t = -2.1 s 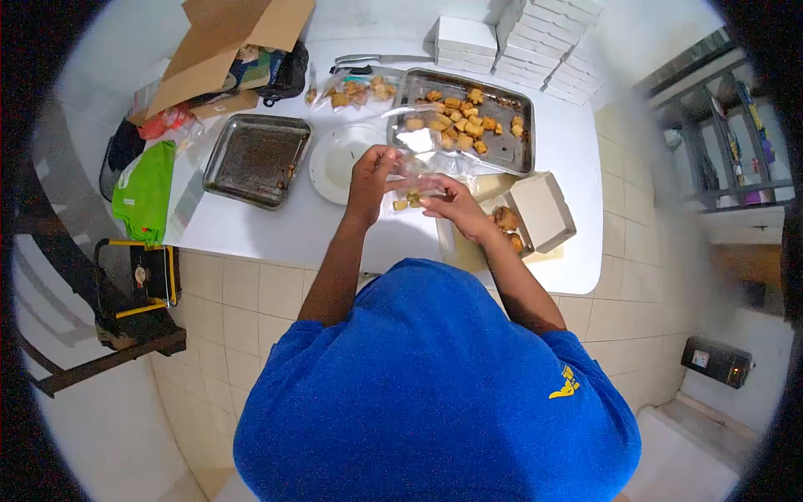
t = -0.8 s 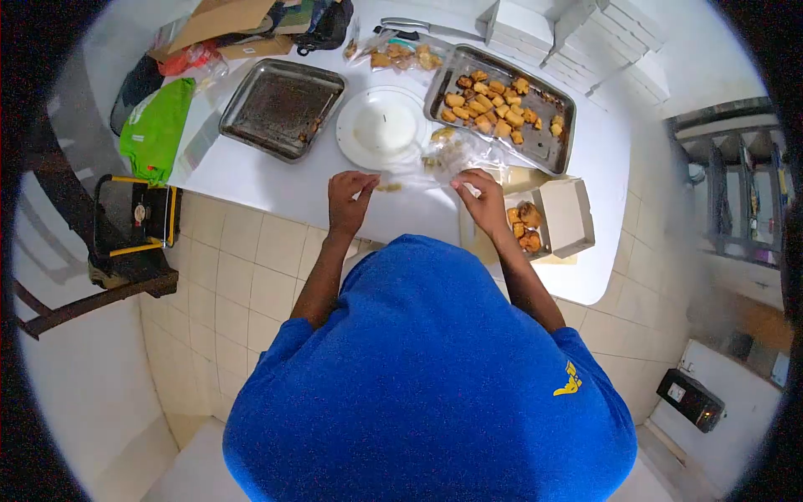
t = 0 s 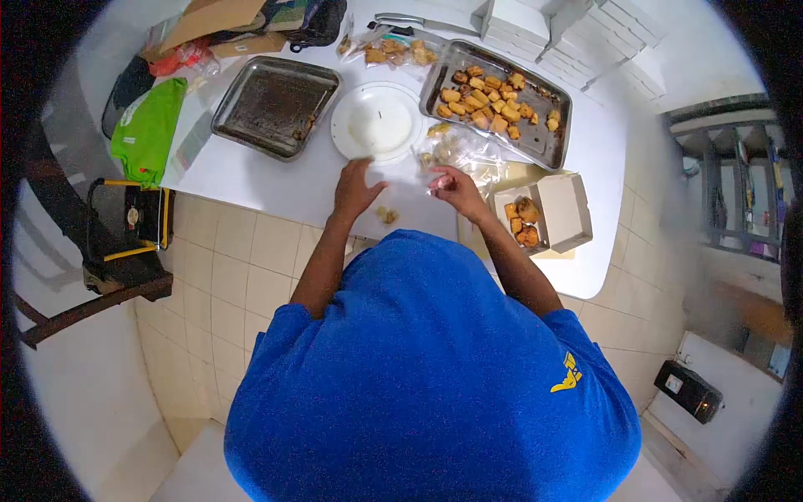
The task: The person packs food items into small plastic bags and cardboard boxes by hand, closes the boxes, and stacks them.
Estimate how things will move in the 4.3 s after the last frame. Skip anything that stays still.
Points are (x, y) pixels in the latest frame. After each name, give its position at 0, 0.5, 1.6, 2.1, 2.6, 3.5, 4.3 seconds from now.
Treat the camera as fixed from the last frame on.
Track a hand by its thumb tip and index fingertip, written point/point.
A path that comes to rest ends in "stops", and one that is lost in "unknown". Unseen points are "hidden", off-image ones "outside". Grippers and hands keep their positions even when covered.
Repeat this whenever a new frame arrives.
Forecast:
small clear plastic bag with a few yellow-green pieces: (391, 211) (418, 188) (405, 187) (410, 199) (410, 202) (408, 196) (407, 195)
left hand: (384, 182)/(373, 160) (407, 148)/(409, 156) (391, 190)/(393, 175) (389, 243)/(387, 231) (399, 243)/(399, 216) (403, 235)/(396, 193) (399, 233)/(393, 192)
right hand: (435, 192)/(432, 171) (443, 162)/(439, 155) (423, 194)/(421, 178) (433, 240)/(422, 220) (409, 254)/(402, 226) (399, 242)/(398, 210) (402, 241)/(400, 214)

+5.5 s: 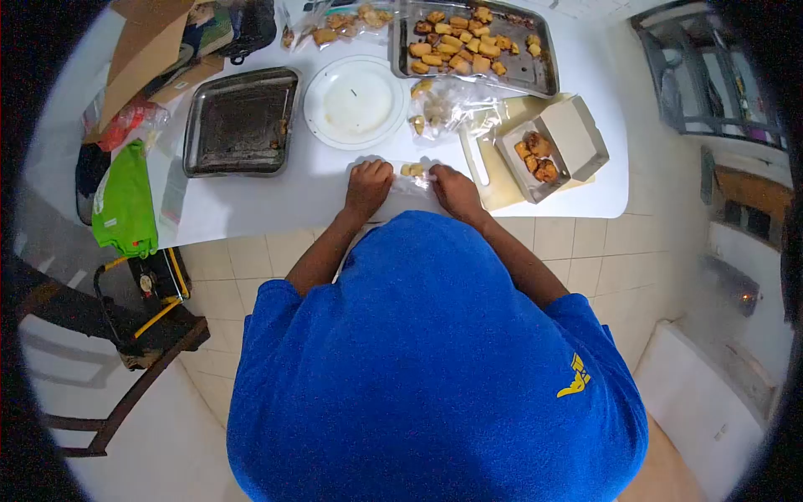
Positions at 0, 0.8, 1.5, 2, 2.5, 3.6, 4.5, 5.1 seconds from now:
left hand: (392, 175)/(388, 173) (397, 175)/(386, 165) (398, 173)/(406, 162) (402, 173)/(405, 167) (399, 173)/(410, 160) (410, 204)/(419, 177) (408, 177)/(407, 175) (401, 187)/(405, 179)
right hand: (435, 183)/(434, 176) (417, 198)/(410, 188) (426, 173)/(431, 141) (420, 177)/(415, 161) (422, 215)/(414, 188) (431, 191)/(422, 176) (422, 186)/(414, 169) (421, 183)/(414, 169)

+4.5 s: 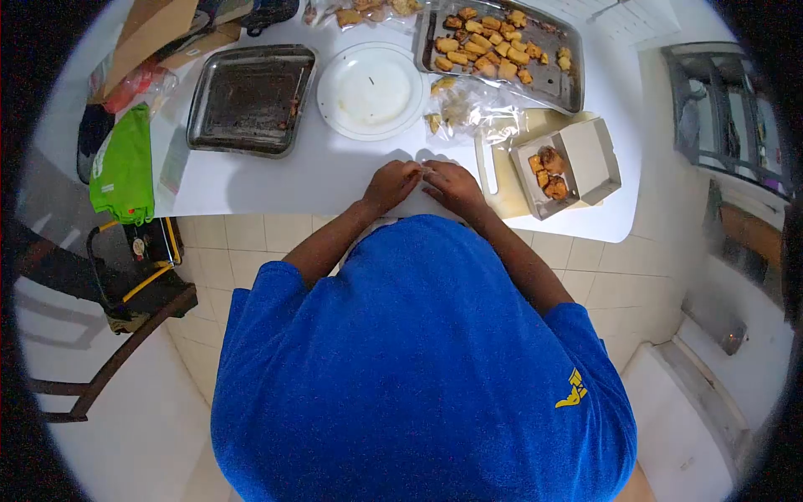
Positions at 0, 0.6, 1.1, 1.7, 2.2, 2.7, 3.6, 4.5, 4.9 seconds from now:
small clear plastic bag with a few yellow-green pieces: (422, 173) (418, 170) (429, 170) (431, 179) (506, 185) (518, 173) (527, 168) stops
left hand: (416, 176)/(415, 174) (408, 186)/(413, 178) (417, 172)/(418, 170) (427, 176)/(420, 164) (509, 174)/(508, 164) (518, 164)/(511, 161) (543, 168)/(538, 162) (533, 160)/(532, 152) (543, 156)/(539, 152)
right hand: (430, 188)/(424, 170) (429, 184)/(423, 169) (430, 188)/(432, 178) (434, 192)/(442, 176) (516, 199)/(523, 185) (533, 177)/(532, 173) (536, 168)/(535, 159) stops

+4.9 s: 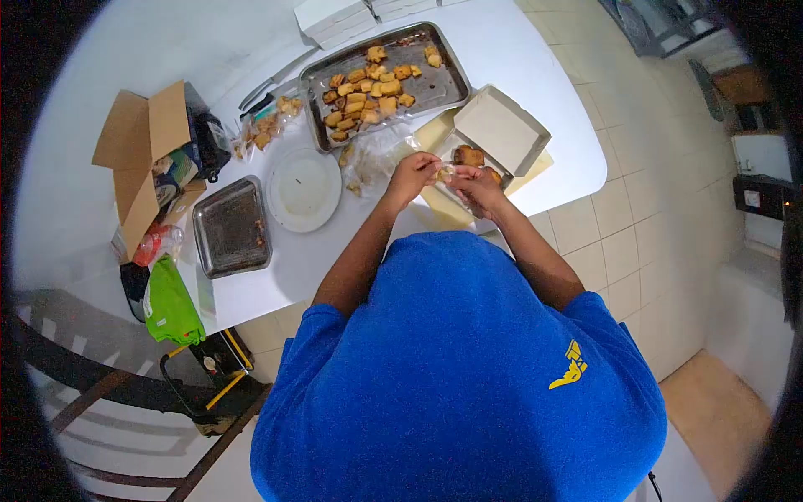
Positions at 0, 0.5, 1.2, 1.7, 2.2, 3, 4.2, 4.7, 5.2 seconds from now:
small clear plastic bag with golden-brown food pieces: (289, 107) (289, 107) (289, 107) (289, 107) (293, 105) (313, 176) (397, 263) (394, 247) (397, 256)
left hand: (440, 163)/(441, 161) (424, 164)/(423, 156) (290, 183)/(283, 178) (235, 147)/(228, 146) (280, 107)/(262, 94) (259, 180)/(274, 169) (355, 280)/(339, 261) (376, 293)/(375, 279) (398, 282)/(369, 262)
right hand: (447, 180)/(447, 173) (444, 182)/(451, 177) (430, 173)/(439, 169) (435, 177)/(442, 162) (466, 219)/(471, 215) (308, 161)/(305, 138) (383, 259)/(362, 267) (426, 237)/(413, 252) (381, 244)/(378, 241)

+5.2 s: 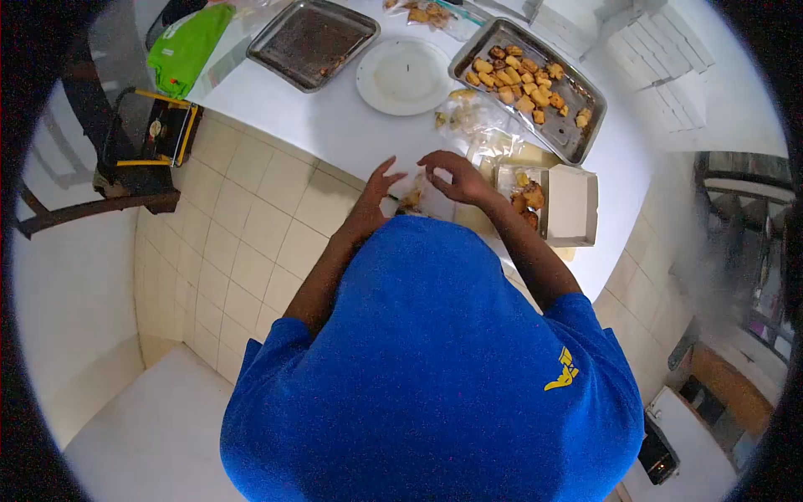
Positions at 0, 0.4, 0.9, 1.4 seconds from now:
small clear plastic bag with golden-brown food pieces: (413, 197) (428, 191) (421, 177) (404, 166)
left hand: (412, 215)/(406, 177) (407, 215)/(414, 199) (387, 197)/(393, 172) (383, 178)/(384, 166)
right hand: (431, 176)/(431, 172) (451, 180)/(438, 170) (433, 169)/(433, 163) (410, 162)/(407, 154)

